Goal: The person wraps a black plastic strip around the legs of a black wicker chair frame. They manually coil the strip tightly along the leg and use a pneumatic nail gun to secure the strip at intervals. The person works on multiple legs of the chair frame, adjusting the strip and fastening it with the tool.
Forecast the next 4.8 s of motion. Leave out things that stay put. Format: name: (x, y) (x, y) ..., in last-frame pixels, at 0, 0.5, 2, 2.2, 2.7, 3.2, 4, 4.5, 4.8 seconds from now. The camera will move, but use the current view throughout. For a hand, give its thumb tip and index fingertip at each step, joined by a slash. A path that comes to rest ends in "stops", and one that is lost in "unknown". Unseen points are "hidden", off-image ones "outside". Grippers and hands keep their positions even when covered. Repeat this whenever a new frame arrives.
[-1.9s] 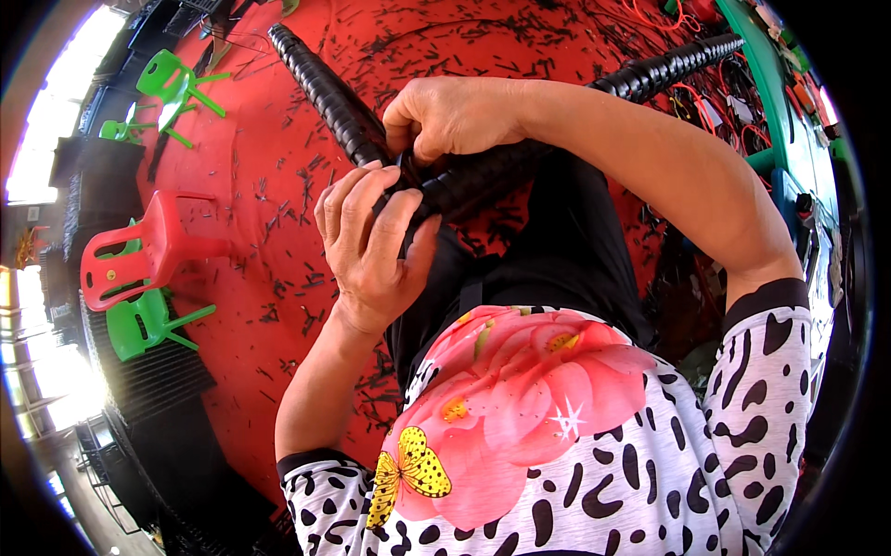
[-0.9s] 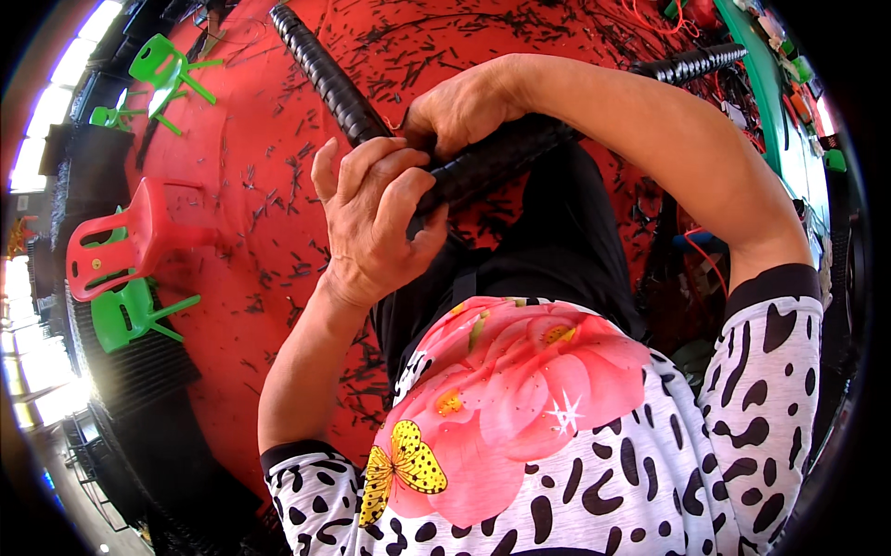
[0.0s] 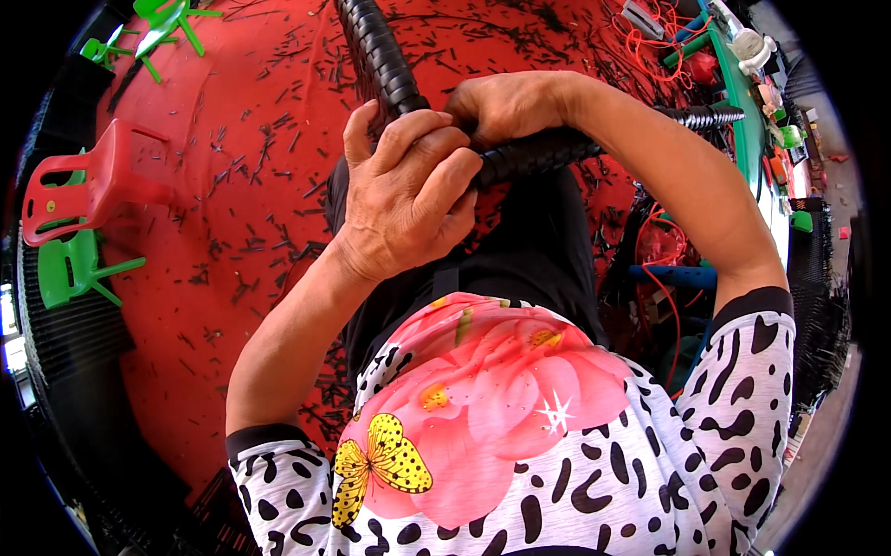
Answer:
black wicker chair frame: (522, 157) (526, 160) (611, 146) stops
left hand: (464, 189)/(472, 164) (462, 187)/(469, 163) (461, 169)/(472, 134) (459, 172)/(472, 138) (459, 176)/(476, 157) (461, 165)/(474, 160) (460, 176)/(457, 177) (460, 175)/(456, 181) (437, 192)/(438, 188)
right hand: (475, 164)/(445, 161) (469, 147)/(441, 142) (490, 171)/(483, 144) (483, 173)/(480, 145) (486, 170)/(479, 140) (490, 168)/(481, 137) (483, 167)/(474, 136) stops

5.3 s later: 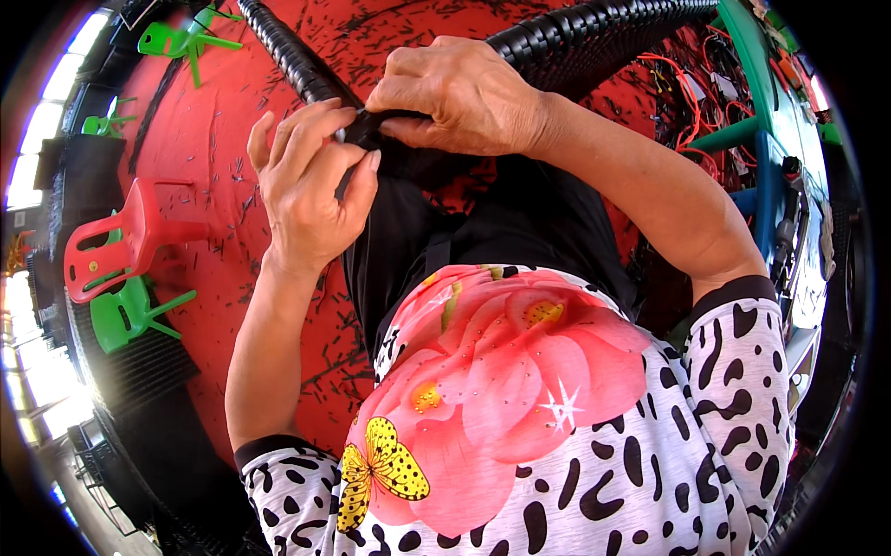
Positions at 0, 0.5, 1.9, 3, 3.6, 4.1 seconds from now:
black wicker chair frame: (532, 58) (467, 129) (443, 110) (441, 89) stops
left hand: (360, 155)/(354, 157) (341, 116)/(342, 95) (332, 80)/(328, 68) (330, 66)/(332, 48) (329, 71)/(331, 46) (325, 74)/(329, 48)
right hand: (390, 130)/(375, 104) (372, 100)/(359, 80) (364, 81)/(355, 54) (361, 59)/(348, 43) stops

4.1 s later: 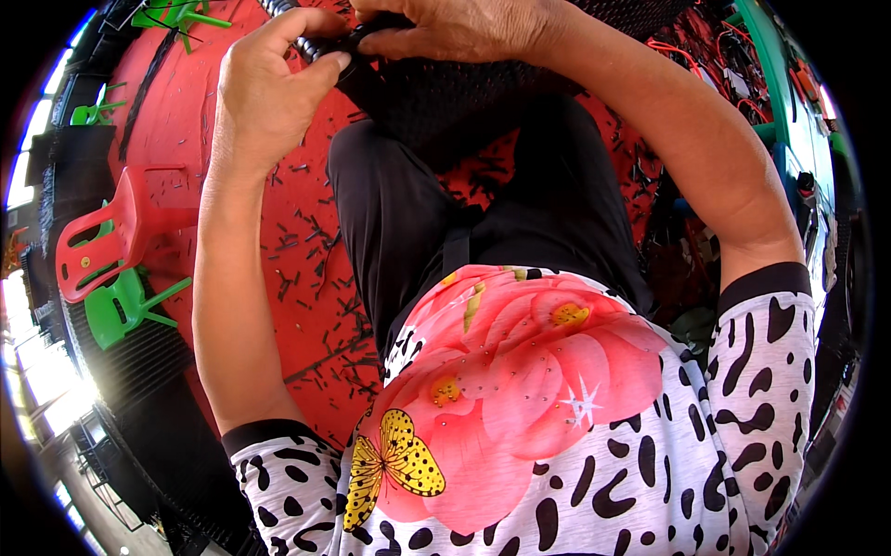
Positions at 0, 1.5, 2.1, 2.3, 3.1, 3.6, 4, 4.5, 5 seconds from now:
black wicker chair frame: (466, 86) (467, 79) (464, 79) (466, 84) (587, 34) (589, 39) (540, 41) (566, 31) (552, 27)
gray and red pneumatic nail gun: (807, 195) (807, 195) (807, 195) (807, 195) (807, 195) (810, 215) (821, 193) (666, 174) (584, 149)
left hand: (332, 58)/(337, 27) (335, 55)/(336, 14) (332, 58)/(324, 21) (337, 59)/(332, 18) (349, 68)/(367, 14) (381, 76)/(393, 17) (401, 60)/(397, 11) (412, 54)/(405, 4) (405, 57)/(397, 12)
right hand: (375, 48)/(365, 20) (372, 46)/(364, 22) (388, 48)/(357, 22) (405, 38)/(368, 6) (769, 238)/(780, 233) (780, 205)/(786, 219) (788, 212)/(796, 204) (638, 227)/(624, 157) (584, 219)/(566, 151)

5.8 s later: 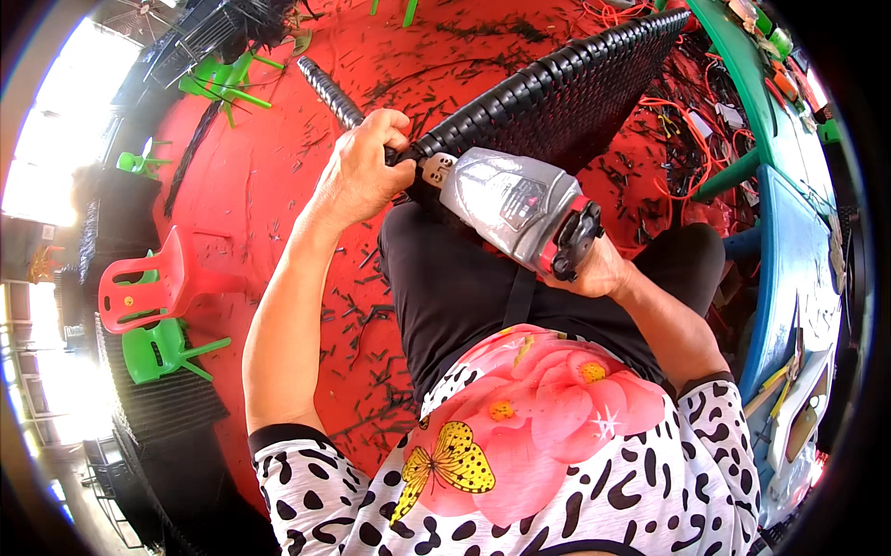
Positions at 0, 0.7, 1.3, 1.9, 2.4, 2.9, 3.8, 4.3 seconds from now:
black wicker chair frame: (508, 122) (512, 128) (516, 127) (514, 146) (527, 140) (538, 130) (514, 136) (472, 160)
gray and red pneumatic nail gun: (515, 208) (503, 235) (504, 236) (760, 82) (816, 144) (792, 217) stops
left hand: (404, 165)/(400, 126) (403, 179)/(402, 123) (398, 178)/(398, 125) (414, 181)/(405, 133) (440, 167)/(416, 136) (436, 159)/(403, 109) (414, 180)/(400, 142) (432, 198)/(411, 146)
right hand: (537, 271)/(525, 242) (506, 297)/(498, 244) (508, 290)/(502, 250) (736, 98)/(732, 92) (821, 176)/(829, 153) (796, 247)/(805, 233) (749, 173)/(756, 144) (484, 163)/(467, 115)

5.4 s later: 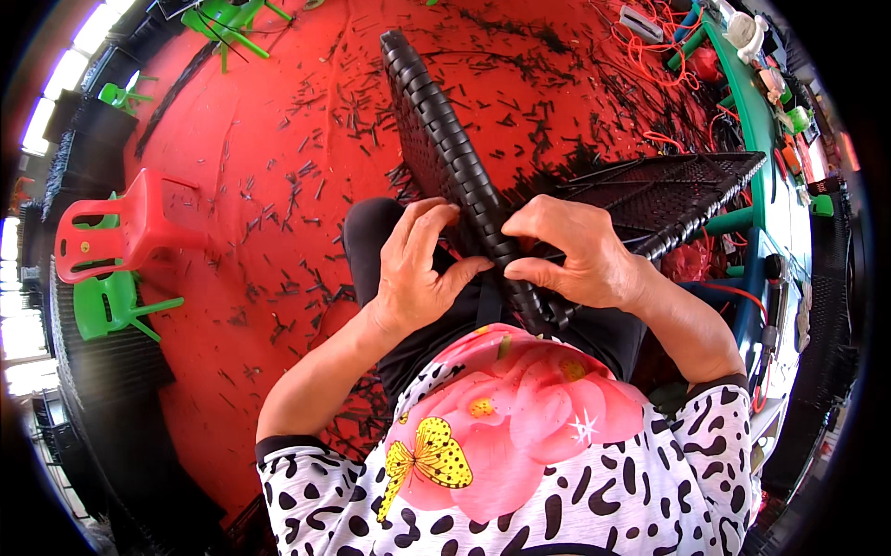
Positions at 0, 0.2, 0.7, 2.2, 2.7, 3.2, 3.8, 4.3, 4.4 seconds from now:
black wicker chair frame: (536, 208) (541, 220) (537, 242) (479, 270) (467, 280) (476, 269) (518, 251) (591, 260) (606, 256)
left hand: (484, 261)/(456, 211) (489, 272)/(470, 219) (475, 247)/(512, 201) (353, 313)/(368, 301) (419, 375)/(387, 376) (438, 363)/(404, 367) (426, 279)/(459, 240) (486, 255)/(487, 247) (503, 266)/(505, 256)
right hand: (511, 270)/(510, 229) (524, 289)/(525, 262) (529, 281)/(515, 266) (438, 335)/(431, 332) (410, 369)/(401, 356) (445, 354)/(418, 360) (475, 315)/(465, 320) (555, 337)/(541, 318) (572, 342)/(552, 326)

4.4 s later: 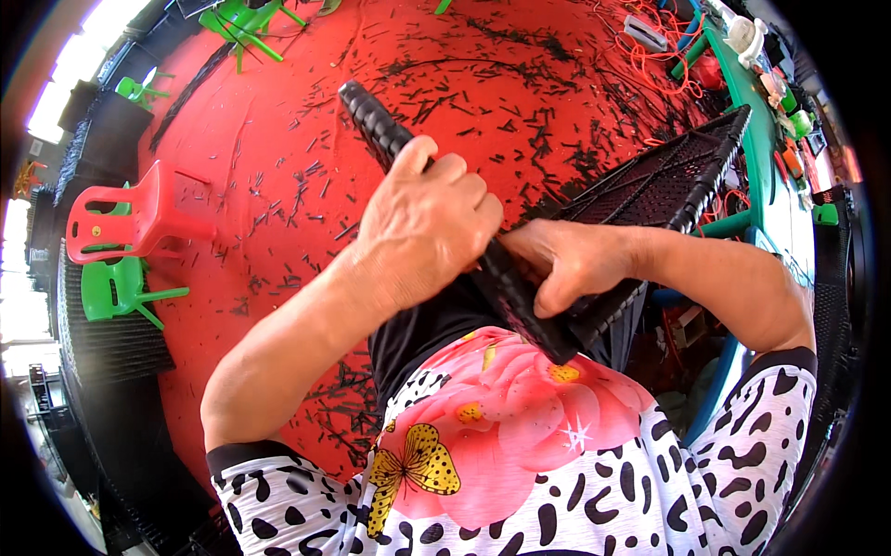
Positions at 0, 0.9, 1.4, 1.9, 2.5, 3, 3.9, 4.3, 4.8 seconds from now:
black wicker chair frame: (571, 229) (555, 179) (589, 174) (587, 179) (591, 183) (592, 179) (588, 190) (580, 191) (571, 195)
left hand: (470, 240)/(469, 228) (493, 236)/(486, 203) (550, 212)/(516, 176) (575, 213)/(573, 168) (580, 193)/(587, 178) (584, 189)/(587, 175) (583, 191)/(587, 173) (566, 169)/(583, 166) (561, 156)/(578, 153)
right hand: (535, 314)/(519, 300) (570, 269)/(541, 245) (600, 210)/(588, 180) (597, 205)/(600, 181) (605, 200)/(613, 182) (606, 195)/(614, 178) (626, 200)/(618, 183) (620, 195)/(615, 184) (613, 198)/(604, 175)

